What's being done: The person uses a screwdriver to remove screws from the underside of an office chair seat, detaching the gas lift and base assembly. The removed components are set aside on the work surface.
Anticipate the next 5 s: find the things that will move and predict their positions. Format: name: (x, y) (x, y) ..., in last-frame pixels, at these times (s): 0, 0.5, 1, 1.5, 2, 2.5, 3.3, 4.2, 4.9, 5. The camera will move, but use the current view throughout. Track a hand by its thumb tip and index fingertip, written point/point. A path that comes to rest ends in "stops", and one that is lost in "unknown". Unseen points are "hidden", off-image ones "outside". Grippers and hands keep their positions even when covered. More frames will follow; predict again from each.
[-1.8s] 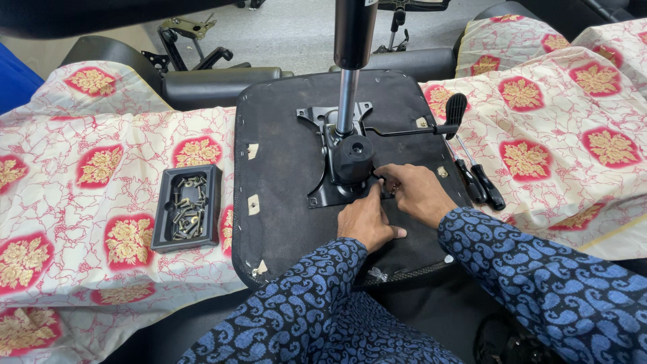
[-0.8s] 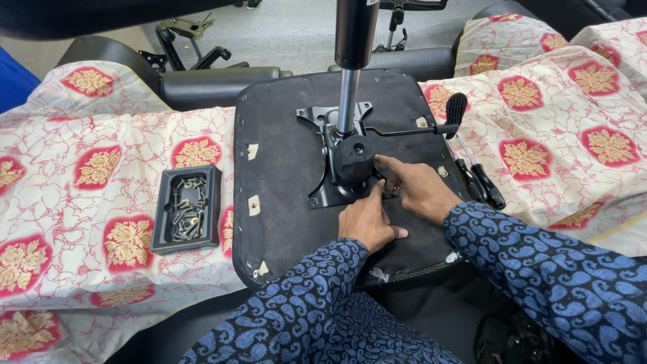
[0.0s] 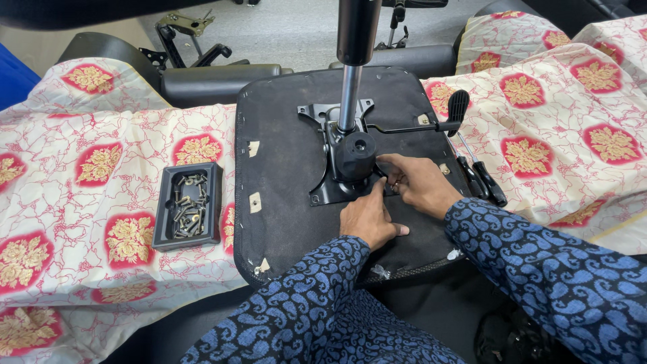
chair base with gas lift and mounting plate: (350, 93) (350, 93) (350, 93) (350, 93) (350, 93) (359, 70) (477, 35) outside outside outside
metal mounting bolt: (393, 187) (385, 195) (299, 203) hidden hidden hidden hidden hidden hidden hidden
left hand: (406, 234)/(380, 178) (398, 217)/(382, 197) (288, 200)/(295, 204) (168, 209)/(181, 214) (239, 136)/(247, 143) (392, 34)/(351, 4) outside outside outside/(634, 15) outside/(628, 14)
right hand: (395, 185)/(378, 157) (392, 190)/(394, 166) (316, 204)/(313, 197) (224, 205)/(218, 199) (300, 189)/(296, 185) (343, 166)/(376, 138) (440, 130)/(459, 105) (600, 142)/(625, 108) (582, 146)/(612, 117) (577, 146)/(612, 120)

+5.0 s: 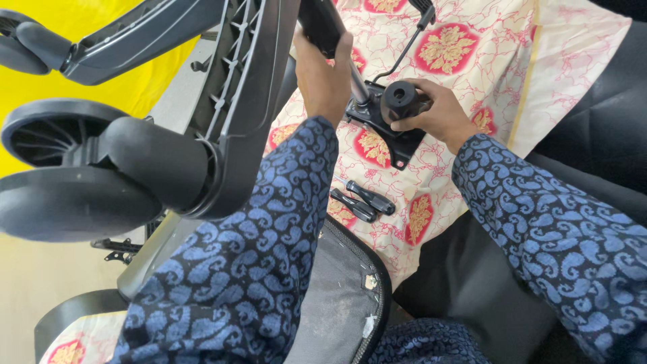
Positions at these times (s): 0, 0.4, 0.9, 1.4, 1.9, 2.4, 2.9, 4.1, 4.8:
chair base with gas lift and mounting plate: (353, 75) (309, 94) stops
long black-handled screwdriver: (339, 195) (339, 195) (339, 195) (342, 192) (325, 182) (251, 181) (229, 183) (216, 168) (214, 163)
left hand: (348, 40)/(315, 28) (334, 151)/(318, 144) (253, 268)/(243, 258) (235, 311)/(204, 299) (239, 320)/(208, 309) (263, 277)/(234, 258) (301, 242)/(260, 190) stops
right hand: (396, 130)/(399, 85) (373, 138)/(382, 123) (334, 194)/(333, 183) (354, 205)/(353, 190) (333, 187)/(336, 171) (246, 165)/(243, 131) (220, 170)/(201, 123) (200, 151)/(181, 117) (186, 125)/(178, 106)

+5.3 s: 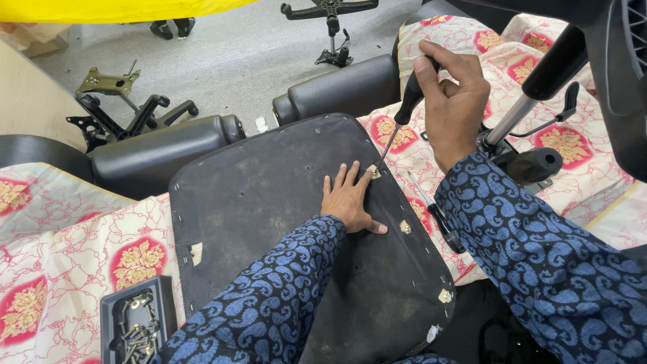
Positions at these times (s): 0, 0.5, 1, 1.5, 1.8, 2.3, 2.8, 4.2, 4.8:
long black-handled screwdriver: (403, 115) (404, 115) (400, 112) (404, 114) (401, 114) (393, 117) (393, 114) (389, 110) (393, 114)
right hand: (419, 58)/(421, 43) (415, 57)/(419, 43) (419, 55)/(419, 37) (419, 61)/(426, 45) (427, 55)/(421, 46) (412, 57)/(407, 45) (407, 58)/(412, 48) (409, 55)/(407, 37) (423, 55)/(413, 46)

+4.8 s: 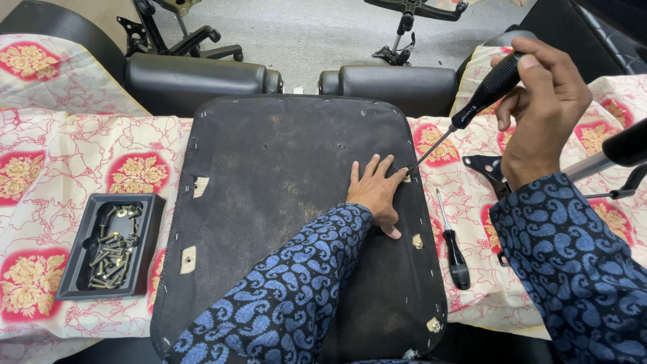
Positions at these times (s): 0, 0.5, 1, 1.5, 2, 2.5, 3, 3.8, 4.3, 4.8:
long black-handled screwdriver: (460, 120) (461, 118) (462, 117) (462, 118) (474, 120) (471, 119) (470, 117) (475, 119) (468, 119) (469, 114)
right hand: (524, 67)/(516, 52) (515, 46)/(513, 38) (514, 57)/(508, 42) (509, 48)/(511, 44) (526, 55)/(540, 49) (514, 48)/(518, 45) (510, 49)/(523, 44) (532, 53)/(535, 36) (512, 51)/(518, 38) (518, 53)/(521, 36)

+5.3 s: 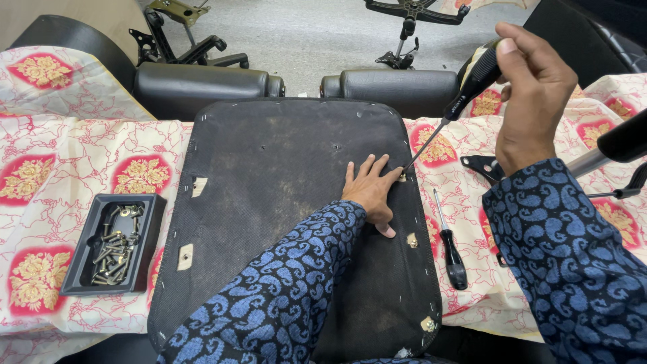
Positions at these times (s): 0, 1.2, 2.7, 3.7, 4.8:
right hand: (505, 50)/(501, 38) (494, 40)/(501, 34) (505, 64)/(491, 40) (491, 53)/(485, 32) (483, 46)/(488, 41)

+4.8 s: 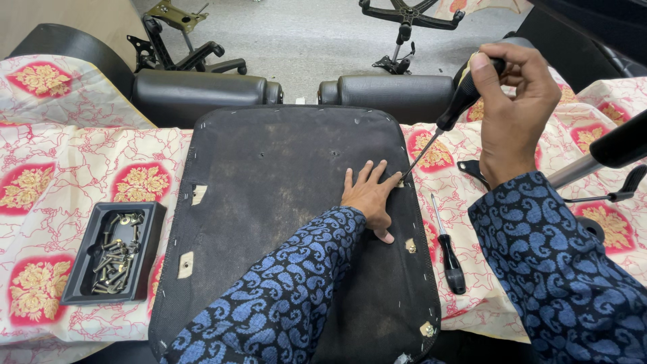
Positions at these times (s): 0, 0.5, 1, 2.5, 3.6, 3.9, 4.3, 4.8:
long black-handled screwdriver: (446, 120) (449, 121) (443, 121) (443, 121) (447, 126) (449, 126) (459, 135) (458, 143)
right hand: (477, 54)/(482, 49) (487, 64)/(493, 51) (482, 62)/(483, 49) (480, 62)/(484, 53) (499, 83)/(496, 69) (496, 70)/(503, 61) (503, 88)/(523, 77) (502, 92)/(515, 87)

